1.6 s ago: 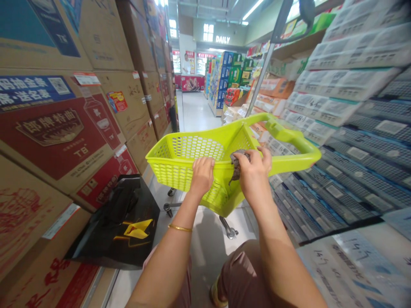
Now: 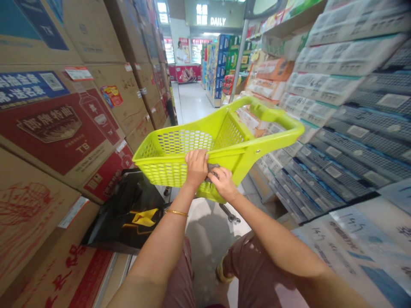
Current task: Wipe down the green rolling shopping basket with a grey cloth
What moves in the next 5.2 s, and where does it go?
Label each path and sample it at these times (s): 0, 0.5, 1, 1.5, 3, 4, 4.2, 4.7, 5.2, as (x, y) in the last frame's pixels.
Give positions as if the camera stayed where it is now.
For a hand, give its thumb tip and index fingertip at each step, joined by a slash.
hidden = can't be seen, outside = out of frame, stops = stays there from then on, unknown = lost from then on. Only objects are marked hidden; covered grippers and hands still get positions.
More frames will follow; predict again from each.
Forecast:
grey cloth: (211, 173) (220, 151) (214, 170) (222, 149) (220, 161) (219, 170) (224, 161) stops
left hand: (207, 156)/(208, 153) (207, 157)/(208, 153) (209, 155)/(208, 153) (209, 155)/(208, 153) (208, 151)/(206, 146) (218, 150)/(218, 148) (216, 151)/(218, 149) stops
right hand: (212, 176)/(206, 173) (220, 158)/(213, 154) (211, 174)/(207, 172) (222, 157)/(215, 154) (223, 167)/(214, 162) (217, 175)/(212, 172) (225, 162)/(218, 159) (224, 168)/(217, 166) (226, 166)/(218, 163)

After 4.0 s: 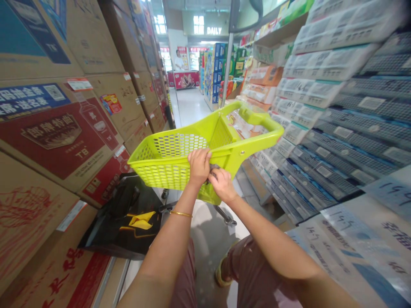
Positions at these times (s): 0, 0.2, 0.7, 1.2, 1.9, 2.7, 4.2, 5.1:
grey cloth: (213, 172) (216, 163) (215, 166) (215, 165) (215, 165) (214, 165) (219, 153) (219, 169)
left hand: (210, 153)/(211, 151) (208, 154)/(211, 152) (207, 154)/(210, 153) (206, 155)/(210, 153) (206, 156)/(209, 153) (208, 156)/(209, 153) (208, 149)/(208, 144) (217, 151)/(218, 145)
right hand: (211, 177)/(206, 174) (217, 165)/(211, 161) (217, 170)/(210, 168) (218, 168)/(210, 165) (214, 172)/(208, 169) (217, 166)/(211, 164) (222, 159)/(214, 153) (222, 175)/(215, 173)

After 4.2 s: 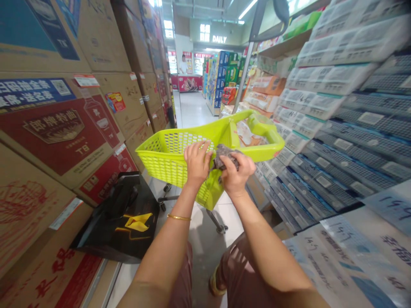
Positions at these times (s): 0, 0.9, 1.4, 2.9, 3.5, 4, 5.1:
grey cloth: (224, 157) (222, 173) (229, 165) (228, 160) (232, 148) (256, 148) (223, 148)
left hand: (212, 153)/(212, 147) (221, 155)/(222, 149) (220, 155)/(221, 149) (219, 156)/(220, 150) (226, 151)/(227, 155) (226, 148)/(228, 152) (219, 152)/(222, 156)
right hand: (227, 163)/(219, 157) (225, 180)/(218, 177) (234, 170)/(227, 166) (231, 169)/(223, 164) (233, 155)/(227, 148) (262, 158)/(253, 148) (220, 161)/(217, 154)

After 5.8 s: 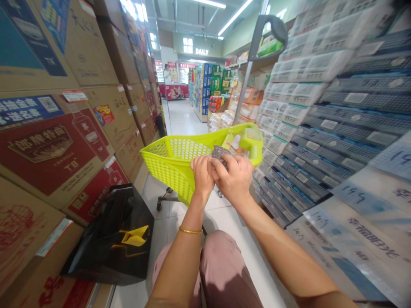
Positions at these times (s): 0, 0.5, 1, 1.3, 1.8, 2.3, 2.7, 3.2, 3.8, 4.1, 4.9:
grey cloth: (220, 155) (223, 156) (228, 159) (217, 159) (222, 157) (197, 161) (204, 159) (207, 152) (194, 153) (202, 145) (183, 147)
left hand: (210, 159)/(214, 165) (207, 157)/(211, 165) (192, 156)/(199, 162) (207, 158)/(214, 167) (203, 158)/(207, 170) (190, 159)/(194, 171) (191, 158)/(194, 173) (183, 153)/(188, 166) (179, 151)/(180, 164) (172, 150)/(175, 160) (175, 150)/(176, 161)
right hand: (216, 167)/(213, 160) (220, 168)/(219, 161) (228, 164)/(227, 156) (216, 164)/(214, 155) (224, 163)/(222, 156) (199, 170)/(198, 163) (203, 166)/(201, 159) (205, 154)/(204, 151) (194, 154)/(192, 150) (203, 149)/(200, 146) (182, 151)/(182, 143)

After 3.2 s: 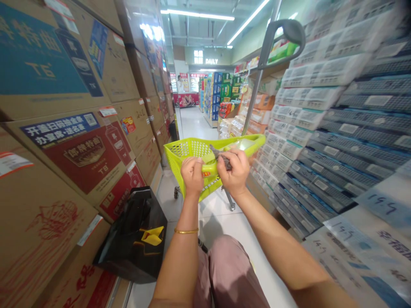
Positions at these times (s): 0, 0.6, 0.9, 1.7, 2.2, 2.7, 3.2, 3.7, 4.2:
grey cloth: (221, 157) (208, 158) (215, 151) (199, 153) (207, 152) (196, 156) (212, 151) (213, 150) (221, 151)
left hand: (199, 159)/(202, 170) (195, 157)/(196, 168) (189, 156)/(191, 165) (192, 156)/(192, 166) (190, 158)/(189, 170) (190, 158)/(189, 170) (194, 157)/(191, 171) stops
right hand: (219, 160)/(218, 157) (209, 160)/(207, 156) (216, 155)/(214, 152) (198, 157)/(198, 150) (208, 155)/(207, 151) (193, 157)/(194, 155) (211, 155)/(212, 151) (210, 152)/(211, 151) (219, 151)/(219, 149)

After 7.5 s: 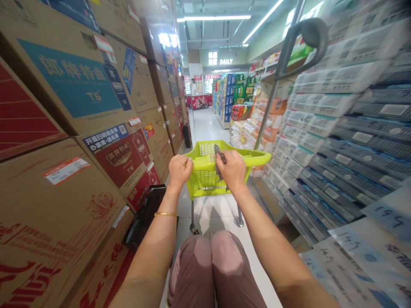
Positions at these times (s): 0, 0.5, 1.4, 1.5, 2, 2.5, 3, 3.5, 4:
grey cloth: (220, 157) (211, 157) (212, 157) (217, 157) (235, 158) (221, 155) (228, 155) (222, 154) (234, 157)
left hand: (189, 159)/(188, 169) (206, 155)/(207, 156) (206, 158)/(206, 159) (206, 158)/(206, 159) (208, 158)/(208, 159) (208, 157)/(208, 160) (208, 157)/(208, 160) (207, 157)/(206, 160) (204, 157)/(204, 159)
right hand: (218, 155)/(219, 154) (209, 159)/(209, 157) (209, 158)/(212, 158) (215, 158)/(218, 158) (231, 155)/(231, 158) (219, 155)/(222, 158) (224, 154)/(225, 156) (220, 154)/(222, 156) (232, 154)/(233, 157)

